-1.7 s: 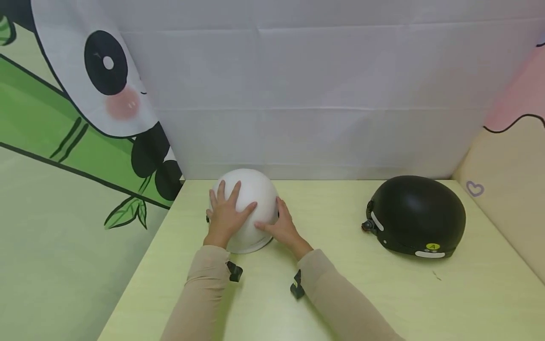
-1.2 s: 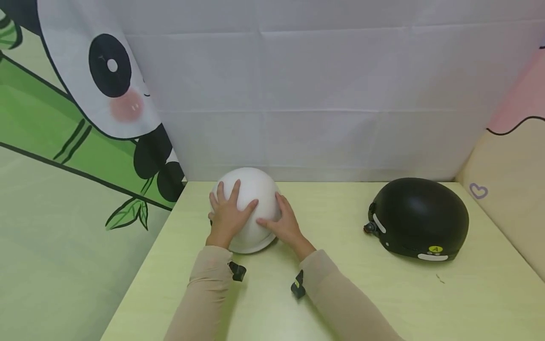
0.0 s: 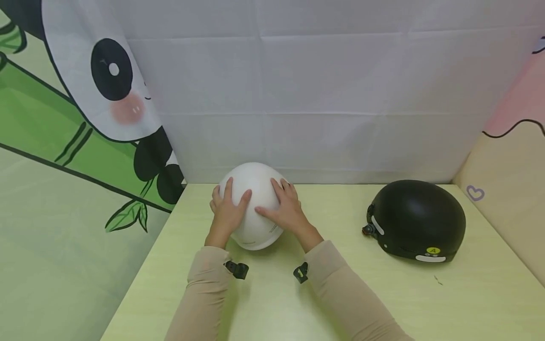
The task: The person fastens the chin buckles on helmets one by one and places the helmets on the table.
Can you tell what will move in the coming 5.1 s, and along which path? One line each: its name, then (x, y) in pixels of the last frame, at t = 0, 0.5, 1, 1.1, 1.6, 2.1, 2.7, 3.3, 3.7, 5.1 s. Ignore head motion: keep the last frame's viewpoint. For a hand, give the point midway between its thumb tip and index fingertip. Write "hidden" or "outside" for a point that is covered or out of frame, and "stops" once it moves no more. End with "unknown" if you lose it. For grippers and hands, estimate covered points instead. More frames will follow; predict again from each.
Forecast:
white helmet: (253, 206) (248, 207) (247, 208) (247, 208) (248, 205) (252, 205) (252, 207) (256, 208) (260, 210) (264, 214)
left hand: (233, 184) (222, 186) (221, 185) (221, 185) (217, 184) (221, 183) (237, 186) (235, 189) (236, 191) (232, 199)
right hand: (257, 192) (247, 193) (248, 192) (249, 192) (262, 184) (266, 185) (266, 188) (267, 187) (268, 186) (260, 184)

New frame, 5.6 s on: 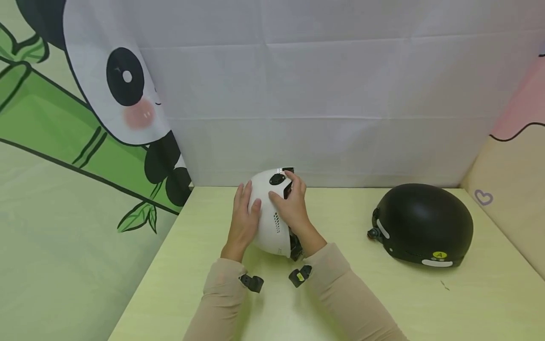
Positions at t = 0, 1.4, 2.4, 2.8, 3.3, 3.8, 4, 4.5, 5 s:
white helmet: (273, 211) hidden (271, 212) (271, 212) (272, 212) (275, 210) (280, 213) (291, 219) (298, 218)
right hand: (271, 181) (300, 193) (289, 219) (285, 223) (283, 226) (289, 224) (293, 227) (306, 230) (313, 228)

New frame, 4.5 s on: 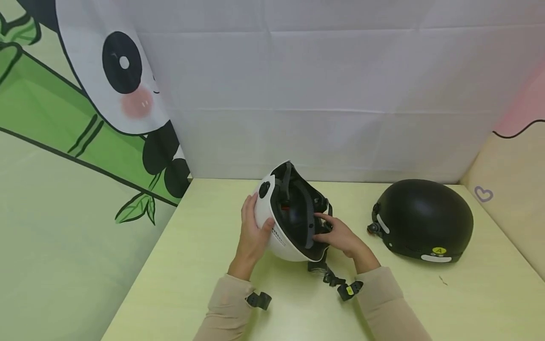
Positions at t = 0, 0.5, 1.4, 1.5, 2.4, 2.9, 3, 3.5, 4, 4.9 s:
white helmet: (292, 213) (299, 212) (310, 218) (310, 218) (309, 218) (306, 221) stops
left hand: (257, 204) (259, 204) (266, 219) (267, 220) (262, 222) (258, 210) (257, 207) (263, 202) (269, 208) (269, 216)
right hand: (306, 224) (314, 222) (330, 221) (331, 221) (331, 217) (331, 215) stops

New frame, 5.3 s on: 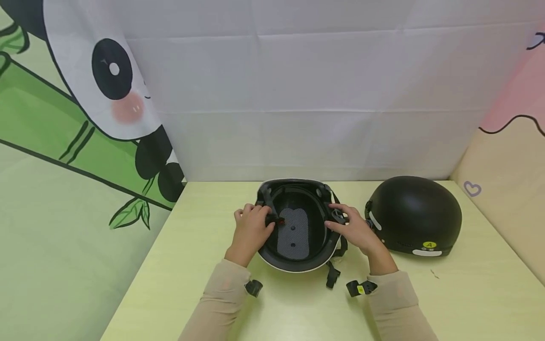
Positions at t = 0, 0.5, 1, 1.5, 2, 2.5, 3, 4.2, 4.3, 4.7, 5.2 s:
left hand: (265, 218) (266, 221) (260, 218) (260, 218) (264, 214) (263, 206) (264, 202) (270, 209) stops
right hand: (321, 213) (321, 213) (323, 214) (326, 215) (329, 218) (333, 224) (337, 242) (330, 264) stops

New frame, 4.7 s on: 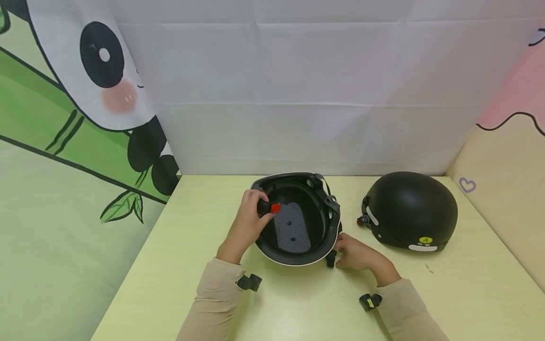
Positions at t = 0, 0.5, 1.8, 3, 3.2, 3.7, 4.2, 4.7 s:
left hand: (263, 207) (266, 204) (268, 199) (278, 198) (279, 199) (280, 200) (280, 201) (284, 202)
right hand: (325, 260) (324, 261) (339, 248) (339, 220) (339, 218) (335, 211) (340, 208) (328, 204)

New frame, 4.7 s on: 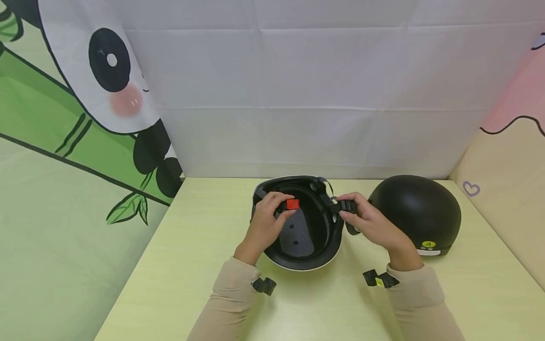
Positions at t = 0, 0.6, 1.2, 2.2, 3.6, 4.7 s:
right hand: (331, 207) (313, 200) (303, 201) (294, 208) (303, 209) (300, 204)

